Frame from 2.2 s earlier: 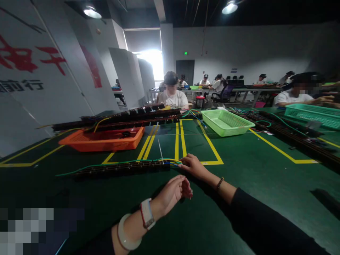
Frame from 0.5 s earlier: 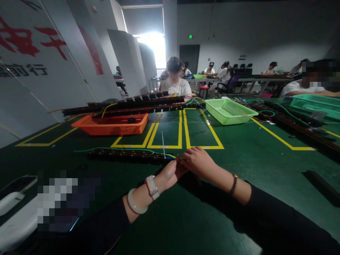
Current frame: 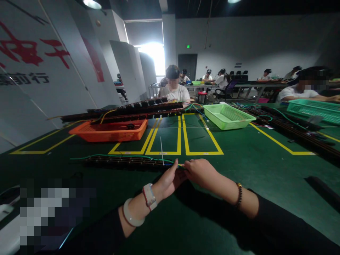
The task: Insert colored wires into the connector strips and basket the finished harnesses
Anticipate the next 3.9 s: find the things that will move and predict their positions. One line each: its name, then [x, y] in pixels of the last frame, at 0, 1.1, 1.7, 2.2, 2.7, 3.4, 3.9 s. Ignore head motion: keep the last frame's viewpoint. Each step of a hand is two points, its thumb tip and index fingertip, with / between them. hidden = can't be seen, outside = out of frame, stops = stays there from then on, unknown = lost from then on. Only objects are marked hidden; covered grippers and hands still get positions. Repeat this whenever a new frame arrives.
left hand: [179, 160]/[184, 166] [180, 161]/[187, 161] [182, 163]/[188, 165] [181, 162]/[188, 164] [180, 161]/[187, 163] [179, 161]/[188, 166] [184, 164]/[191, 173]
right hand: [187, 170]/[187, 169] [187, 169]/[191, 170] [190, 159]/[196, 161] [194, 166]/[194, 167] [192, 169]/[191, 166] [194, 167]/[190, 164] [193, 168]/[188, 166]

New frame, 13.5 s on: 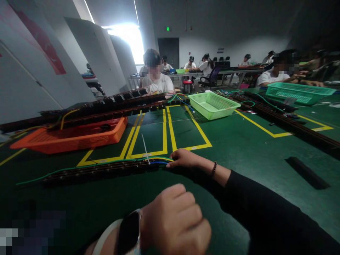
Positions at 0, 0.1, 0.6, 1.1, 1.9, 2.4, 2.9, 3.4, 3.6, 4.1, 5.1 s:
left hand: [206, 226]/[202, 219] [197, 188]/[198, 198] [176, 160]/[187, 163] [172, 157]/[179, 158] [167, 157]/[171, 159] [166, 156]/[173, 160] [169, 158]/[175, 158] [169, 157]/[173, 158] [168, 157]/[173, 159] [170, 158]/[176, 159] [169, 157]/[177, 159]
right hand: [167, 168]/[173, 167] [167, 167]/[173, 168] [171, 162]/[174, 165] [171, 160]/[174, 163] [172, 165]/[176, 162] [178, 163]/[180, 166] [177, 149]/[178, 150] [172, 160]/[180, 157] [176, 161]/[179, 162] [177, 156]/[177, 156] [183, 162]/[184, 162]

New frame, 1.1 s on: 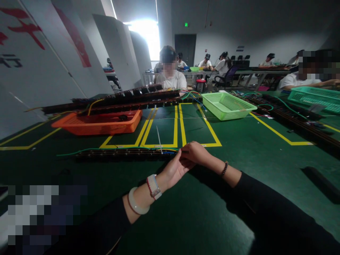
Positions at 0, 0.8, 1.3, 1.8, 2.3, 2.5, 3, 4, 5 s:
left hand: [182, 150]/[189, 152] [178, 150]/[182, 152] [176, 148]/[183, 153] [179, 151]/[185, 151] [179, 150]/[184, 152] [179, 150]/[183, 152] [180, 151]/[186, 152] [179, 150]/[187, 152] [178, 153]/[187, 158]
right hand: [181, 153]/[183, 156] [182, 158]/[186, 156] [187, 157]/[189, 159] [187, 144]/[188, 145] [182, 153]/[189, 152] [186, 155]/[189, 156] [187, 150]/[187, 150] [192, 156]/[193, 157] [189, 154]/[193, 154]

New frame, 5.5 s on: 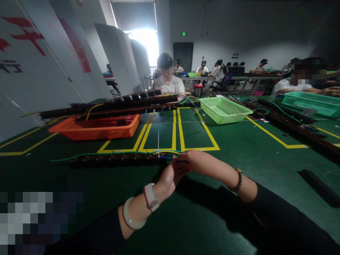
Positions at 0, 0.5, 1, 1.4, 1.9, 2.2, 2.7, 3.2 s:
black connector strip with colored wires and white zip tie: [120, 159] [120, 160] [118, 158] [118, 157] [171, 125] [202, 113] [237, 100] [231, 106]
left hand: [177, 157]/[184, 161] [199, 174]/[195, 200] [202, 179]/[194, 201] [200, 179]/[193, 200] [199, 175]/[193, 198] stops

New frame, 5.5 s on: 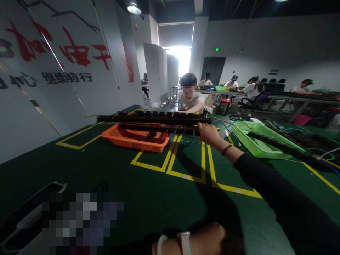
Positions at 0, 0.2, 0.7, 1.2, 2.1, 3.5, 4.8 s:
black connector strip with colored wires: [159, 128] [154, 135] [153, 144] [141, 173] [147, 182] [166, 216] [248, 94]
right hand: [198, 136]/[199, 128] [194, 151]/[196, 144] [198, 168]/[199, 159] [202, 187]/[198, 179] [221, 207]/[218, 197] outside outside

